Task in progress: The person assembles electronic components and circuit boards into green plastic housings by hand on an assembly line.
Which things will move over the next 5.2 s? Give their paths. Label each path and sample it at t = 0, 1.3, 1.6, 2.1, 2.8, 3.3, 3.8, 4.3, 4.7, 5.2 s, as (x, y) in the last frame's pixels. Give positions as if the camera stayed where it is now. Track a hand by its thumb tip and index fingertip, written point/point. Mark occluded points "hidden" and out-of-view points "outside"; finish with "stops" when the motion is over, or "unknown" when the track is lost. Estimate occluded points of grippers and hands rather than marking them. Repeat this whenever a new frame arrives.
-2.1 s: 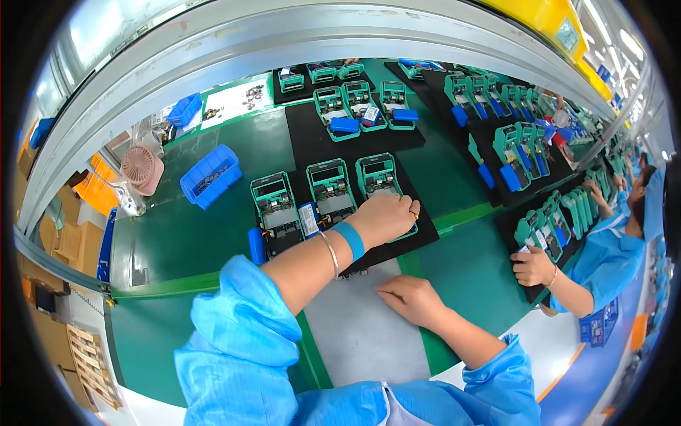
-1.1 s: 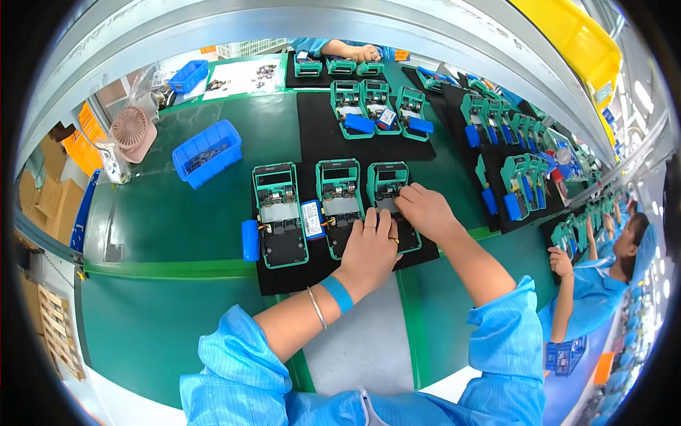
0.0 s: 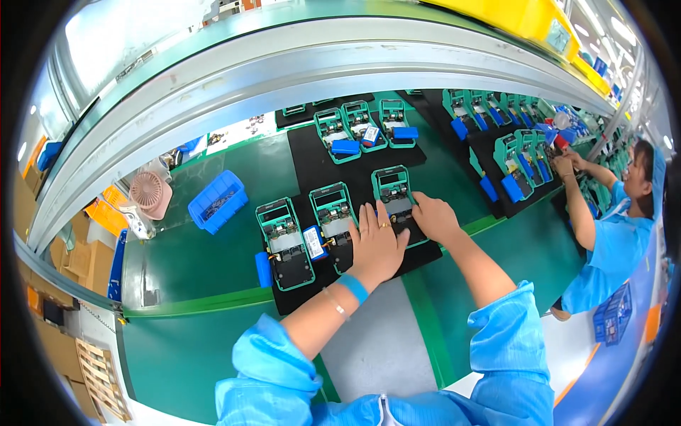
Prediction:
black foam tray with three green housings: (349, 234) (441, 283) (482, 295) (528, 263) stops
black foam tray with three green housings: hidden (359, 77) (359, 77) (359, 77) (359, 77) (368, 156) (374, 196) stops
small blue plastic bin: (218, 201) (218, 201) (218, 201) (218, 201) (218, 201) (218, 201) (218, 201) (228, 214) (269, 313) (336, 312)
green plastic housing: hidden hidden hidden hidden (341, 138) (331, 148) (335, 196) stops
green plastic housing: hidden hidden hidden hidden (370, 133) (370, 139) (381, 183) stops
blue battery pack: hidden (470, 275) (509, 285) (547, 251) stops
blue battery pack: hidden hidden hidden hidden (344, 135) (344, 163) (352, 222) stops
blue battery pack: hidden hidden hidden hidden (376, 129) (382, 154) (397, 212) stops
blue battery pack: hidden hidden hidden hidden (409, 122) (417, 143) (436, 192) stops
left hand: (402, 233)/(375, 204) (370, 328)/(349, 298) (428, 348)/(423, 324) (501, 305)/(482, 288) (298, 180)/(284, 178) (304, 214)/(295, 211) (232, 242)/(233, 244) (212, 239)/(211, 240) (240, 342)/(238, 342) (318, 351)/(310, 351)
right hand: (414, 207)/(414, 195) (510, 288)/(510, 282) (537, 301)/(539, 293) (535, 293)/(541, 279) (422, 140)/(435, 142) (431, 169)/(440, 169) (441, 263)/(457, 243) (360, 414)/(341, 411) outside outside

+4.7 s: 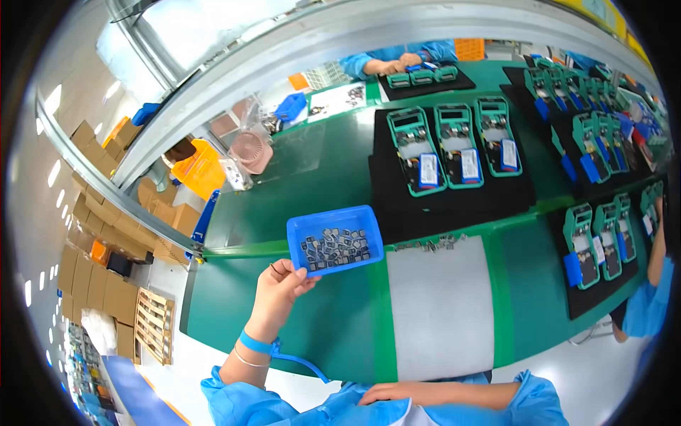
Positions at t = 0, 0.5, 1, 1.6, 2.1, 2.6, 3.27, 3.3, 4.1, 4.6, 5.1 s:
small blue plastic bin: (335, 241) (400, 253) (413, 256) (256, 273) (243, 283) stops
green plastic housing: (416, 150) (416, 150) (416, 150) (416, 150) (416, 150) (416, 150) (423, 152) (423, 152) (425, 150) (426, 149) (429, 145)
blue battery pack: (428, 169) (428, 169) (428, 169) (428, 169) (428, 169) (433, 178) (393, 172) stops
left hand: (300, 269)/(299, 270) (373, 295)/(365, 293) (377, 299)/(375, 295) (241, 305)/(249, 305) (282, 294)/(284, 298) (436, 198)/(441, 152) (442, 205)/(439, 175) (443, 205)/(441, 176) unknown
right hand: (383, 412)/(359, 405) (387, 412)/(361, 404) (395, 407)/(361, 403) (458, 277)/(458, 270) (461, 276)/(467, 272) (469, 276)/(469, 275) (437, 156)/(434, 152) (438, 157)/(434, 153) (442, 160)/(438, 156) stops

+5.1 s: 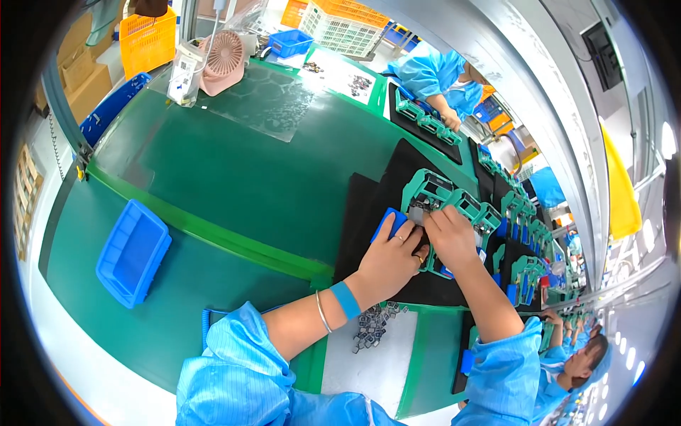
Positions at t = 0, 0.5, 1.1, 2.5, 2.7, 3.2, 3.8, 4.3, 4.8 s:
green plastic housing: (422, 208) (421, 207) (421, 207) (405, 235) (406, 229) (404, 222) (415, 230) stops
green plastic housing: (463, 208) (463, 208) (463, 208) (463, 208) (463, 208) (463, 208) (463, 208) (463, 208) (442, 239)
blue battery pack: (388, 223) (388, 223) (388, 223) (380, 255) (381, 253) (383, 246) stops
blue battery pack: (478, 279) (478, 279) (478, 279) (478, 279) (478, 279) (478, 279) (466, 278) (455, 278) hidden
left hand: (414, 270)/(423, 248) (414, 270)/(424, 248) (412, 270)/(421, 250) (367, 255)/(367, 216) (395, 291)/(418, 254) (375, 273)/(404, 249) (432, 284)/(452, 268) (422, 265)/(438, 246) (420, 284)/(438, 266)
right hand: (431, 231)/(430, 223) (431, 229)/(432, 226) (426, 228)/(428, 224) (449, 306)/(457, 298) (393, 330)/(396, 326) (371, 347)/(377, 344) (397, 341)/(399, 336) (400, 344)/(403, 341) (419, 332)/(420, 330)

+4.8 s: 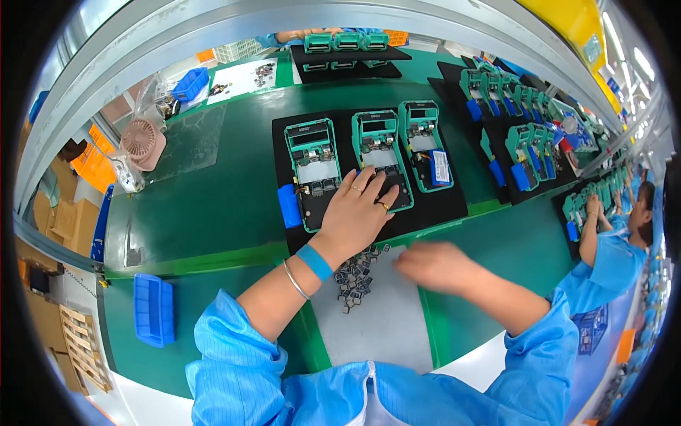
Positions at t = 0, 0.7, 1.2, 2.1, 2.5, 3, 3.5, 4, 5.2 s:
black foam tray with three green housings: (368, 174) (368, 174) (368, 174) (368, 174) (368, 174) (368, 174) (368, 174) (368, 174) (463, 272)
green plastic housing: (316, 171) (316, 171) (316, 171) (316, 171) (316, 171) (316, 171) (316, 171) (316, 171) (418, 262)
green plastic housing: (381, 160) (377, 159) (381, 157) (372, 153) (372, 153) (372, 153) (372, 153) (372, 153) (472, 263)
blue battery pack: (289, 206) (289, 206) (289, 206) (289, 206) (289, 206) (289, 206) (289, 206) (289, 206) (373, 291)
blue battery pack: hidden hidden hidden (362, 188) (362, 188) (362, 188) (362, 188) (362, 188) (449, 301)
blue battery pack: (439, 167) (439, 167) (439, 167) (439, 167) (439, 164) (405, 160) (404, 163) (395, 158) (497, 274)
left hand: (387, 216)/(394, 189) (392, 218)/(398, 189) (394, 214)/(399, 187) (410, 207)/(421, 175) (436, 183)/(442, 161) (423, 198)/(424, 161) (422, 197)/(423, 166) (415, 197)/(415, 164) (345, 326)/(360, 282)
right hand: (410, 267)/(409, 264) (399, 167)/(397, 162) (402, 154)/(401, 150) (395, 266)/(393, 259) (400, 260)/(398, 257) (437, 160)/(438, 155) (433, 151)/(434, 149) (429, 141)/(433, 134) (540, 277)/(534, 287)

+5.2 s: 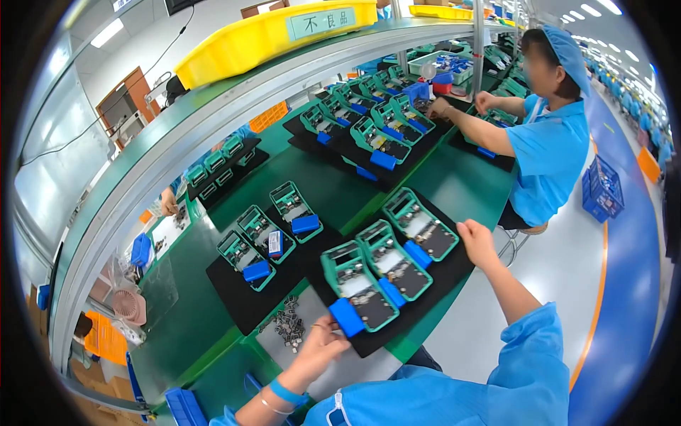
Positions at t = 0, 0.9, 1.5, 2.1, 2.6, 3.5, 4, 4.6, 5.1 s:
black foam tray with three green housings: (389, 272) (415, 237) (388, 250) (388, 250) (388, 250) (388, 250) hidden hidden hidden
green plastic housing: (359, 285) (403, 252) (403, 252) (403, 252) (403, 252) hidden hidden hidden hidden
green plastic housing: (393, 262) (428, 222) (428, 222) (428, 222) (428, 222) hidden hidden hidden hidden
green plastic housing: (246, 259) (246, 259) (246, 259) (246, 259) (247, 274) (245, 283) (243, 286) (234, 292) (230, 294)
blue battery pack: (346, 316) (401, 278) (412, 272) (412, 272) (412, 272) hidden hidden hidden hidden
blue battery pack: (390, 293) (431, 246) (431, 246) (431, 246) (431, 246) hidden hidden hidden hidden
blue battery pack: (417, 253) (443, 211) (443, 211) (443, 211) (443, 211) hidden hidden hidden hidden
blue battery pack: (256, 272) (256, 272) (247, 289) (215, 297) (217, 308) stops
left hand: (349, 342)/(342, 314) (366, 317)/(360, 288) (275, 286)/(260, 268) (237, 285)/(222, 274) (273, 300)/(260, 284) (276, 309)/(265, 295) (277, 308)/(266, 294) (268, 314)/(257, 299) (292, 255)/(282, 237)
right hand: (461, 224)/(464, 231) (408, 293)/(400, 287) (319, 335)/(311, 331) (318, 330)/(324, 328) (322, 329)/(319, 327) (261, 276)/(258, 276) (259, 274)/(254, 273) (298, 315)/(295, 312) (313, 320)/(316, 315)

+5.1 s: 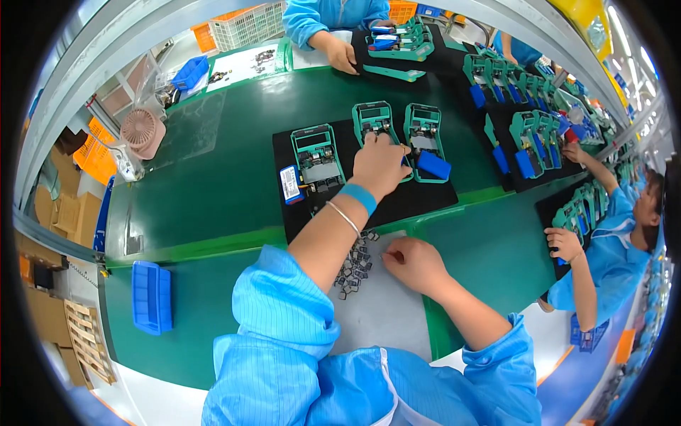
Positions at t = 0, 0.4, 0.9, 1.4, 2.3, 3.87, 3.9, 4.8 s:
green plastic housing: (378, 135) (378, 135) (378, 146) (375, 163) (380, 162) (363, 161) stops
blue battery pack: (402, 162) (381, 160) (354, 158) (356, 177) (361, 175) (346, 191) stops
blue battery pack: (433, 165) (433, 165) (433, 165) (433, 165) hidden (446, 173) (448, 173) (416, 169)
left hand: (404, 173)/(406, 147) (377, 156)/(373, 140) (382, 192)/(394, 178) (381, 216)/(393, 197) (382, 214)/(396, 194) (447, 187)/(445, 169) (450, 182)/(446, 168) (424, 196)/(422, 169)
right hand: (387, 259)/(392, 254) (397, 267)/(395, 263) (409, 202)/(411, 200) (394, 170)/(394, 166) (395, 157)/(390, 151) (368, 274)/(364, 266) (376, 274)/(372, 267) (439, 161)/(440, 160)

